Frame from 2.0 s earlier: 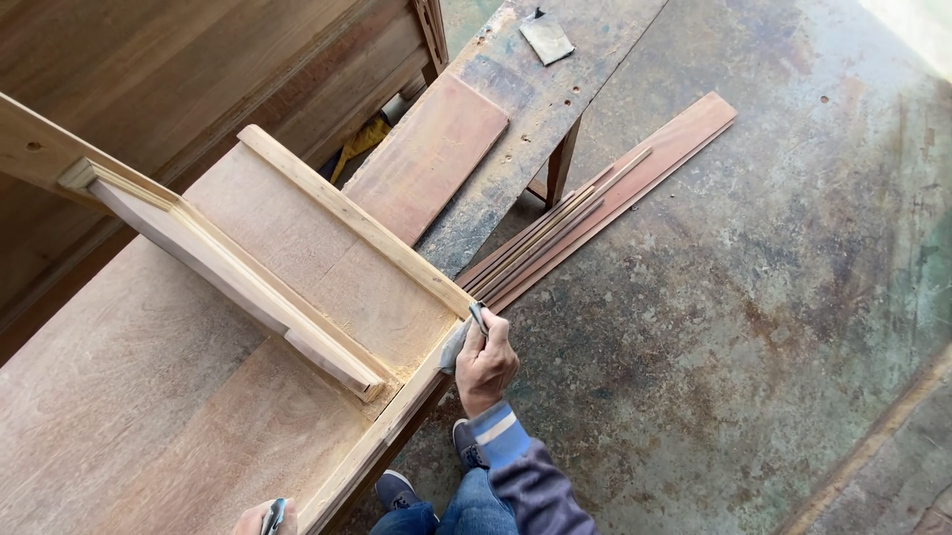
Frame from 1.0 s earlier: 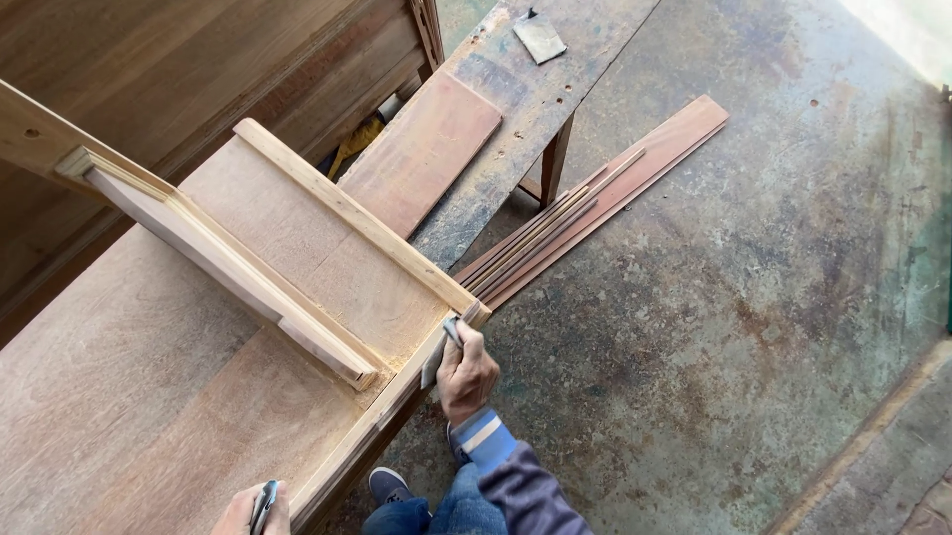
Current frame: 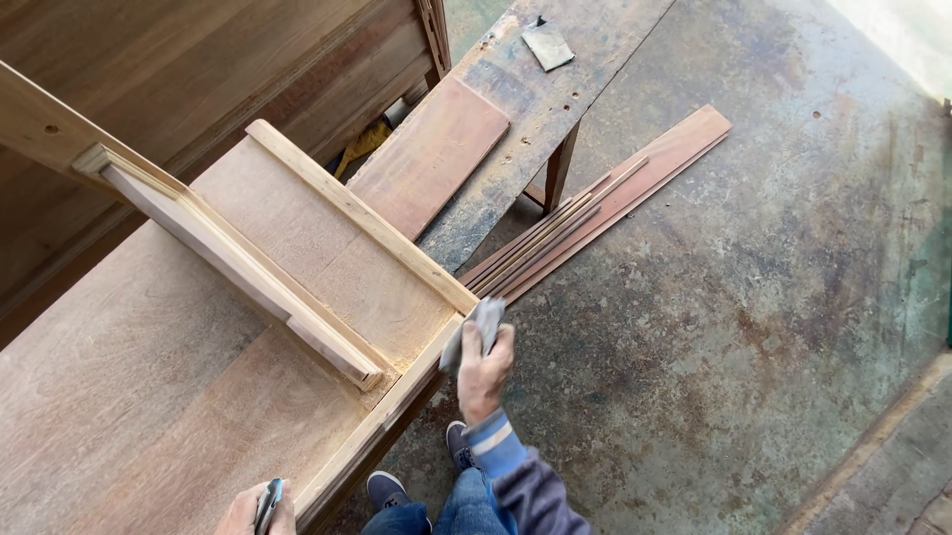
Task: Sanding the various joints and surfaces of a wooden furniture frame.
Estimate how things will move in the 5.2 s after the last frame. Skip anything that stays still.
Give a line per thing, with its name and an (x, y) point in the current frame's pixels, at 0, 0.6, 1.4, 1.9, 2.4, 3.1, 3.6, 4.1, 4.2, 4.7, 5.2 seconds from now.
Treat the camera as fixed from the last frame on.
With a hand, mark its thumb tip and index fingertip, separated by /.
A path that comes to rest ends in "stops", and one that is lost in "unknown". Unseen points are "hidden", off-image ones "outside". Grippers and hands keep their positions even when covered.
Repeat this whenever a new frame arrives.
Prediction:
crumpled grey sandpaper: (479, 327) (490, 308) (473, 452) (466, 471) (462, 468) (459, 509) (467, 484) (502, 325) (494, 324) (473, 323) (424, 353)
folded grey sandpaper with blue backing: (268, 505) (270, 505) (418, 471) (418, 479) (385, 472) (401, 486) (423, 482) (288, 504) (285, 505) (287, 489) (297, 475)
left hand: (287, 483)/(274, 486) (287, 486)/(276, 486) (446, 472)/(455, 475) (462, 490)/(447, 483) (433, 470)/(418, 467) (439, 485)/(443, 465) (457, 478)/(444, 462) (297, 498)/(287, 478) (297, 496)/(285, 474) (297, 482)/(289, 455) (307, 470)/(299, 445)
right hand: (481, 317)/(485, 324) (476, 316)/(480, 318) (486, 445)/(460, 434) (485, 461)/(469, 431) (490, 465)/(479, 450) (482, 502)/(461, 476) (461, 500)/(454, 473) (497, 331)/(501, 322) (491, 329)/(498, 322) (481, 323)/(481, 323) (442, 350)/(446, 342)

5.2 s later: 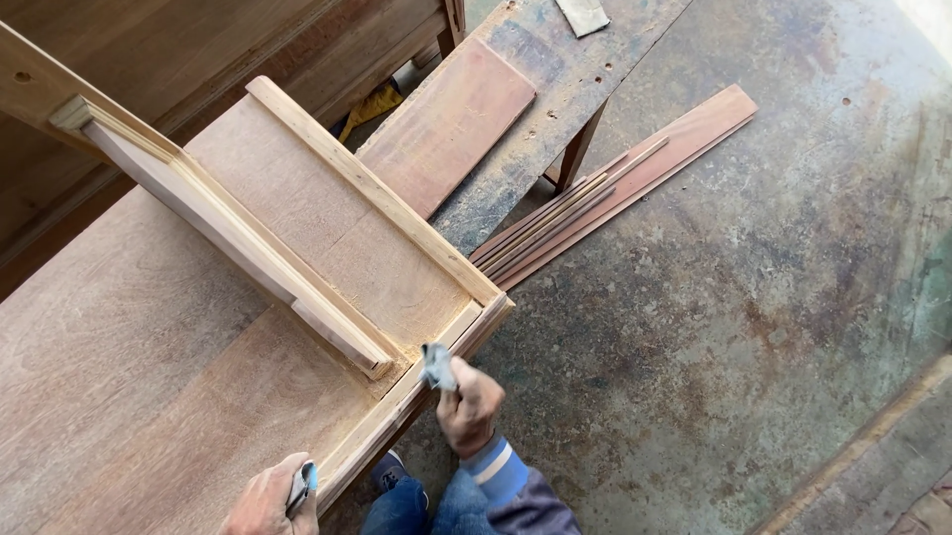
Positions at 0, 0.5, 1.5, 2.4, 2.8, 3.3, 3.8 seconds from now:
crumpled grey sandpaper: (437, 367) (499, 330) (495, 342) (487, 339) (506, 330) (460, 383) (504, 338)
folded grey sandpaper with blue backing: (300, 486) (308, 493) (300, 499) (304, 503) (304, 499) (308, 513) (330, 502)
left hand: (310, 480)/(303, 455) (315, 484)/(307, 464) (309, 492)/(299, 471) (311, 498)/(298, 477) (315, 495)/(301, 476) (323, 503)/(312, 487) (349, 491)/(338, 483)
right hand: (457, 365)/(461, 355) (505, 335)/(513, 332) (488, 356)/(492, 335) (487, 356)/(488, 335) (494, 344)/(501, 325) (453, 393)/(463, 370) (491, 354)/(491, 339)

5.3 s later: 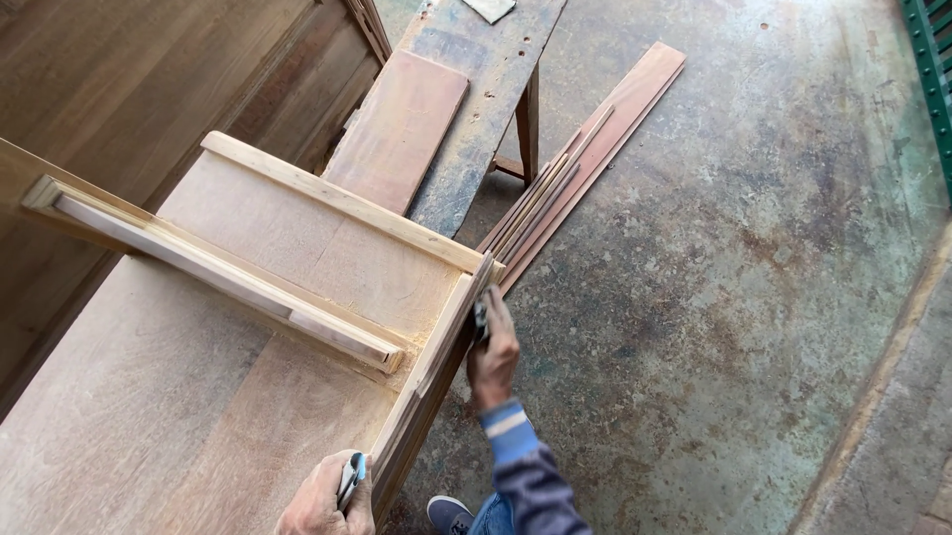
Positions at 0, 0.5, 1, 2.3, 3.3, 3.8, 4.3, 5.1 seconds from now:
crumpled grey sandpaper: (482, 317) (473, 336) (481, 320) (470, 347) (465, 376) (446, 411) (465, 378) (461, 374)
folded grey sandpaper with blue backing: (353, 479) (356, 477) (359, 481) (364, 483) (372, 493) (368, 487) outside outside
left hand: (366, 462)/(357, 457) (373, 464)/(362, 456) (373, 467)/(362, 459) (377, 476)/(366, 461) (380, 486)/(369, 470) (375, 488)/(366, 472) outside/(340, 524) (372, 531)/(345, 514)
right hand: (477, 315)/(487, 293) (473, 339)/(478, 316) (477, 322)/(483, 298) (470, 334)/(476, 311) (462, 366)/(470, 345) (444, 405)/(460, 370) (459, 376)/(463, 357) (463, 363)/(477, 332)

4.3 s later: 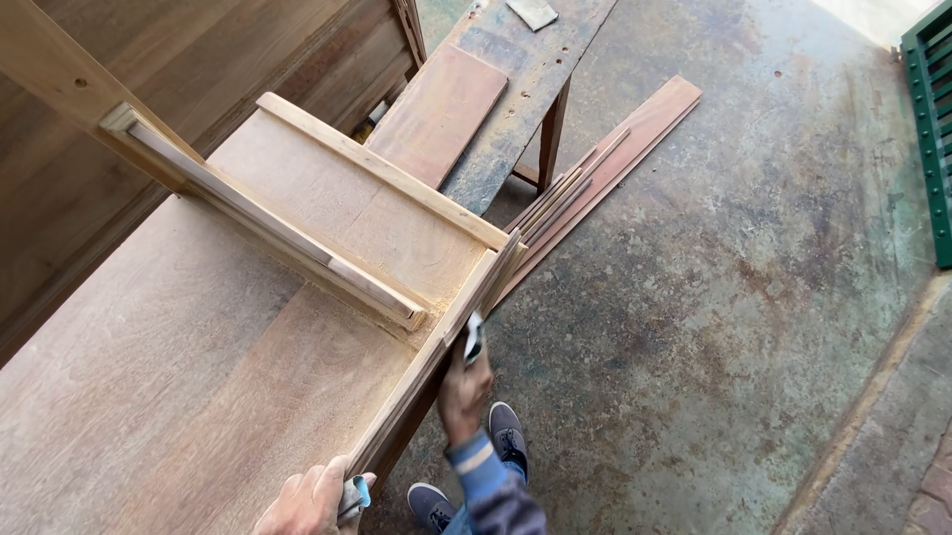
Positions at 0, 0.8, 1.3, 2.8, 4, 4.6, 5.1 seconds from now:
crumpled grey sandpaper: (473, 337) (469, 334) (477, 314) (497, 268) (479, 302) (502, 277) (442, 371)
folded grey sandpaper with blue backing: (354, 498) (360, 492) (360, 470) (343, 486) hidden hidden (326, 520)
left hand: (368, 479)/(345, 456) (372, 471)/(348, 454) (374, 455)/(350, 433) (353, 481)/(335, 443) unknown
right hand: (469, 332)/(471, 320) (474, 322)/(487, 298) (480, 305)/(494, 283) (492, 279)/(504, 253) (471, 300)/(487, 284) (498, 269)/(511, 256) (438, 365)/(451, 339)

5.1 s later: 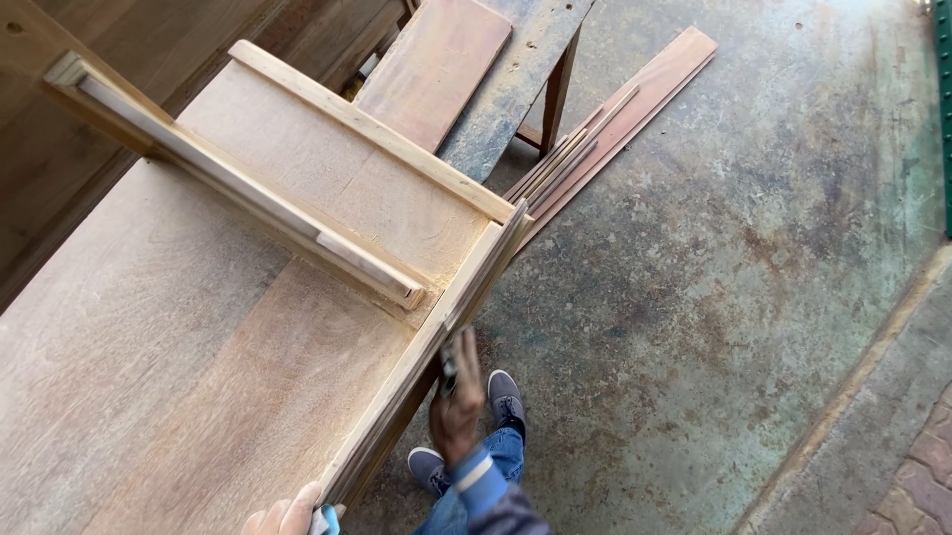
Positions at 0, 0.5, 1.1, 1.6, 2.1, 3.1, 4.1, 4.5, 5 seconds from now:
crumpled grey sandpaper: (448, 367) (415, 416) (443, 390) (595, 207) (477, 283) (449, 338) (460, 339) (456, 347) (452, 343)
folded grey sandpaper with blue backing: (324, 520) (340, 506) (348, 508) outside (511, 480) (485, 398) (466, 406) (508, 366) (494, 384)
left hand: (340, 501)/(313, 480) (342, 509)/(325, 456) (346, 513)/(339, 459) outside (499, 478)/(497, 456) (481, 400)/(481, 395) (462, 417)/(453, 410) (497, 373)/(500, 379) (488, 388)/(495, 384)
right hand: (444, 362)/(457, 334) (424, 402)/(433, 369) (442, 384)/(450, 354) (592, 215)/(584, 200) (482, 281)/(473, 276) (466, 342)/(476, 325) (477, 342)/(482, 331) (470, 351)/(463, 347) (467, 345)/(473, 340)

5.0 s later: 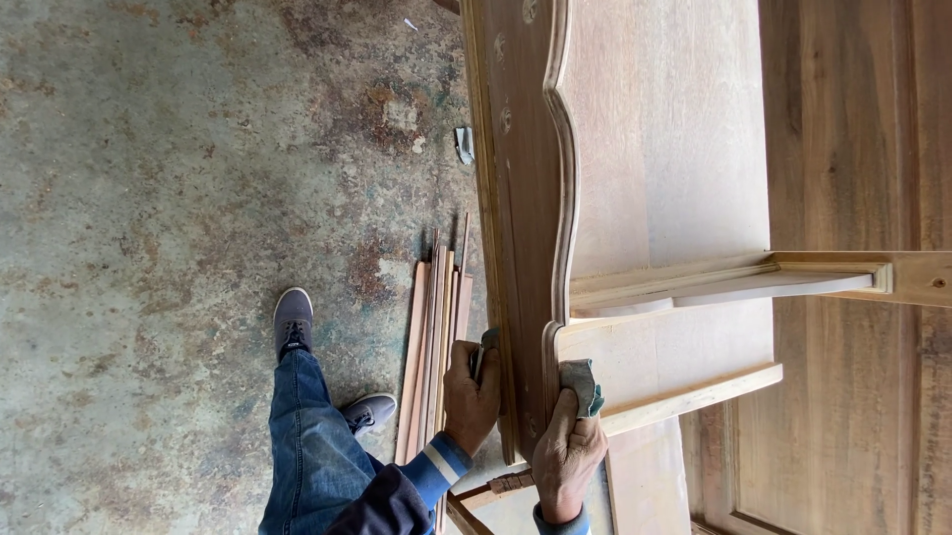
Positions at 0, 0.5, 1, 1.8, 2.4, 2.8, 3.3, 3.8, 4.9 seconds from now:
folded grey sandpaper with blue backing: (486, 357) (484, 363) (491, 343) (490, 301) (504, 381) (502, 372) (500, 402) (502, 415) (496, 450)
left hand: (492, 351)/(484, 356) (496, 354)/(484, 362) (498, 341)/(489, 348) (491, 293)/(489, 294) (512, 379)/(500, 385) (509, 365)/(496, 369) (505, 405)/(495, 402) (506, 422)/(497, 427) (497, 433)/(491, 440)

